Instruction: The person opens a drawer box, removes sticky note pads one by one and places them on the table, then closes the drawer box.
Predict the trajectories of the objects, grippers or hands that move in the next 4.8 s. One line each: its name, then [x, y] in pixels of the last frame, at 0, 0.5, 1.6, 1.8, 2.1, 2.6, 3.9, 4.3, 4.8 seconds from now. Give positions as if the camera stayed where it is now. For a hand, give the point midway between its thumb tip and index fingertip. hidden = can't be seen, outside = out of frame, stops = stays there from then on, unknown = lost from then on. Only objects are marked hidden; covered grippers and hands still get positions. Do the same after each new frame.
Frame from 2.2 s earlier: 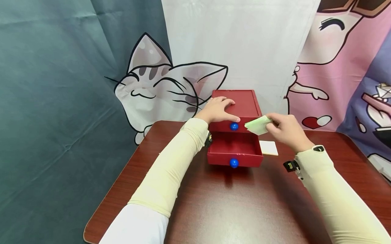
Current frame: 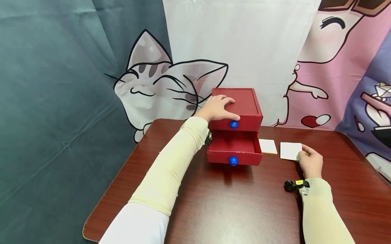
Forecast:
right hand: [303, 149] [302, 145] [301, 148] [301, 148] [306, 146] [316, 145] [266, 131] [234, 153] [224, 163]

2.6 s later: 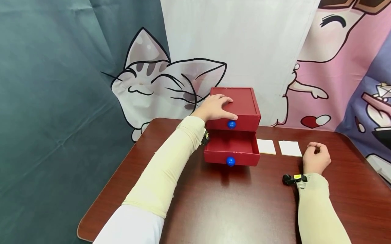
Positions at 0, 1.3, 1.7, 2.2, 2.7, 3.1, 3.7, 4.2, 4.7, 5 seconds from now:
red drawer with blue knob: [231, 157] [231, 157] [231, 157] [232, 156] [231, 156] [232, 152] [232, 144] [232, 138] stops
right hand: [315, 146] [263, 132] [231, 154] [221, 164] [222, 167] [225, 163] [228, 156] [230, 154] stops

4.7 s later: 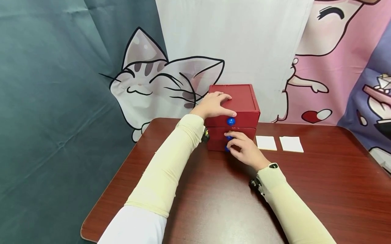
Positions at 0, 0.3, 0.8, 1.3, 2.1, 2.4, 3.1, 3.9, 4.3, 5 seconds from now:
red drawer with blue knob: [228, 146] [228, 146] [228, 146] [228, 146] [229, 145] [229, 145] [230, 153] [230, 157] [230, 160] [231, 166]
right hand: [229, 149] [228, 149] [231, 143] [227, 147] [224, 154] [223, 155] [222, 164] [224, 169] [224, 172] [225, 180]

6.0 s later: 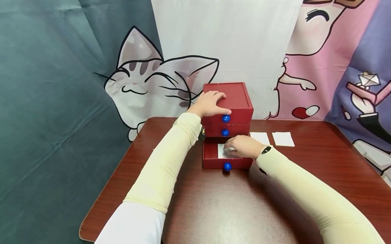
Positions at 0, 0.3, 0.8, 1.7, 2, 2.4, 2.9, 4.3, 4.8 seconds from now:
yellow-green sticky note pad: [224, 151] [224, 151] [225, 149] [232, 142] [238, 141] [257, 136] [264, 144] [264, 158] [261, 161]
right hand: [226, 154] [227, 156] [226, 154] [236, 144] [242, 142] [260, 138] [266, 144] [266, 162] [262, 154]

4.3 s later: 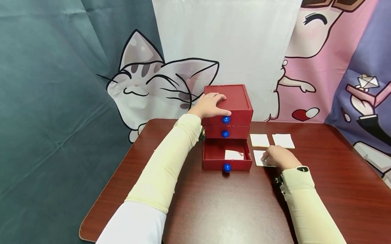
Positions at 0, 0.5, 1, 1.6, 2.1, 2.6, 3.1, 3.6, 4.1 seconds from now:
pink sticky note pad: [234, 155] [234, 155] [234, 155] [231, 155] [231, 154] [231, 155] [229, 152] [228, 149] [230, 146]
right hand: [266, 163] [262, 155] [235, 150] [231, 158] [231, 155] [230, 157] [229, 156] [230, 154] [229, 150]

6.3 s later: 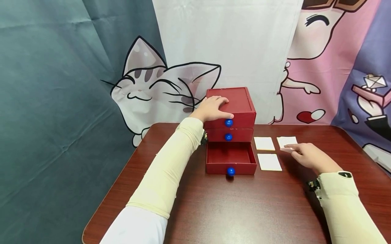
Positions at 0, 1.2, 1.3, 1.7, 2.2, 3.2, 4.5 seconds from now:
red drawer with blue knob: [231, 167] [231, 167] [231, 167] [231, 167] [231, 167] [231, 166] [229, 156]
pink sticky note pad: [289, 150] [292, 163] [293, 163] [297, 163] stops
right hand: [288, 150] [292, 169] [292, 169] [281, 157] [253, 158] [227, 176] [228, 166]

